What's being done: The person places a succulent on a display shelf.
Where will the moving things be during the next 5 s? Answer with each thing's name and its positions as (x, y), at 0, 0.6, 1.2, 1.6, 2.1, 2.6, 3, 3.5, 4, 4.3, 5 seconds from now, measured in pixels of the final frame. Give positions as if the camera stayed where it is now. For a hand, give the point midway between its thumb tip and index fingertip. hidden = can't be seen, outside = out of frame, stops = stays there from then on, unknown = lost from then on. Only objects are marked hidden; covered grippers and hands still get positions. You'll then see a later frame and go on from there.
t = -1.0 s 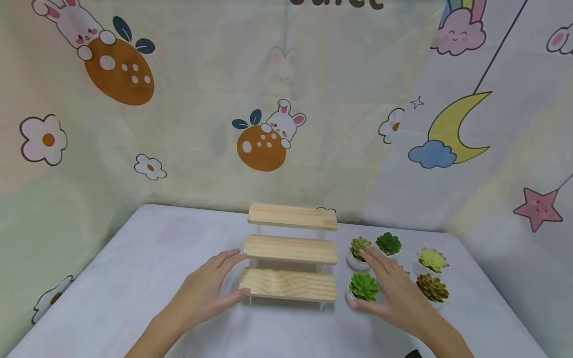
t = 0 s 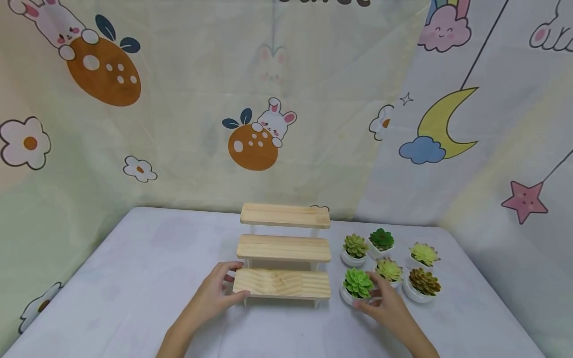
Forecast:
bright green succulent in round white pot: (356, 286) (357, 288) (357, 287) (359, 282) (355, 272) (324, 272) (297, 274) (277, 272) (270, 274) stops
right hand: (362, 288) (362, 291) (363, 290) (365, 286) (357, 276) (326, 276) (299, 280) (280, 278) (275, 278) stops

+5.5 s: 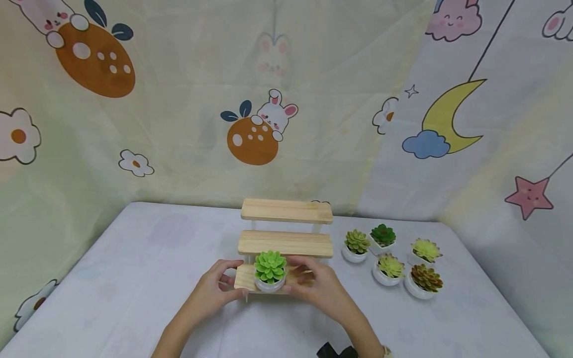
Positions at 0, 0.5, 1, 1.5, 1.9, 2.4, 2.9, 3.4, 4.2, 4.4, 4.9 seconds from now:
pale red-tipped succulent in round white pot: (389, 270) (389, 270) (389, 270) (389, 270) (389, 270) (387, 269) (382, 269) (377, 268) stops
right hand: (287, 273) (340, 255) (373, 252) (393, 258) (392, 260) (389, 261) (391, 263) (386, 268) (382, 272) stops

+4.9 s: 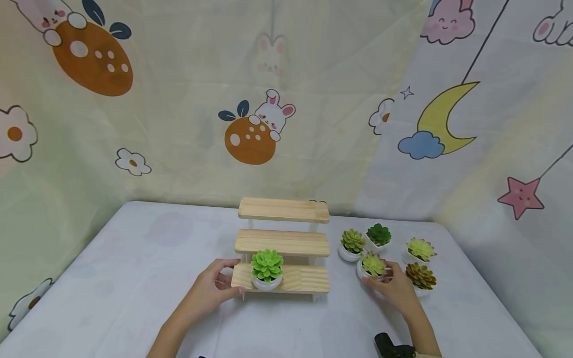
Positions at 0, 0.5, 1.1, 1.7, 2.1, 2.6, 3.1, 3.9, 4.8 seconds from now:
pale red-tipped succulent in round white pot: (372, 267) (375, 266) (363, 260) (326, 269) (309, 273) (304, 272) stops
right hand: (377, 272) (380, 268) (367, 262) (329, 272) (313, 277) (310, 273) unknown

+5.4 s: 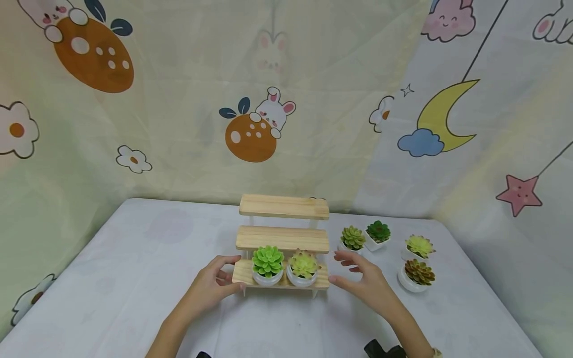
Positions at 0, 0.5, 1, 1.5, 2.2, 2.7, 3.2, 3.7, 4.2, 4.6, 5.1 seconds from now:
olive green succulent in round white pot: (352, 242) (352, 242) (352, 242) (352, 242) (352, 242) (352, 242) (352, 242) (354, 239) (352, 235) (338, 231) (313, 230)
right hand: (333, 265) (354, 251) (362, 244) (362, 246) (356, 248) (355, 249) (357, 249) (359, 249) (356, 243) (340, 239) (316, 238)

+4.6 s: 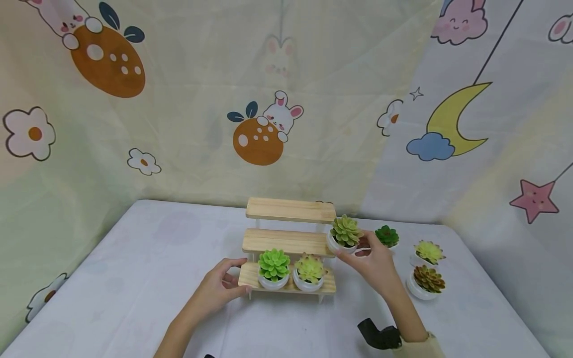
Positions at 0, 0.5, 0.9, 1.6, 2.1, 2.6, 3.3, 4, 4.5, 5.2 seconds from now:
olive green succulent in round white pot: (345, 236) (320, 234) (313, 232) (311, 234) (303, 233) (293, 231) (280, 229) (276, 230) stops
right hand: (347, 243) (323, 242) (317, 240) (315, 241) (306, 241) (296, 241) (282, 240) (279, 241) stops

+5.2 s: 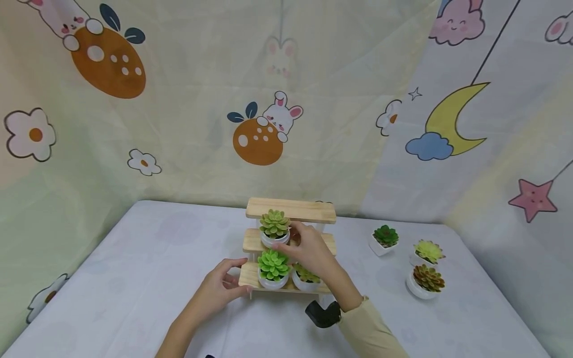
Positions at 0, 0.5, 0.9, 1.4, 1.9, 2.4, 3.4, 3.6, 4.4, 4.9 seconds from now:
right hand: (279, 236) (280, 238) (281, 237) (299, 233) (339, 234) (370, 238) (391, 248) stops

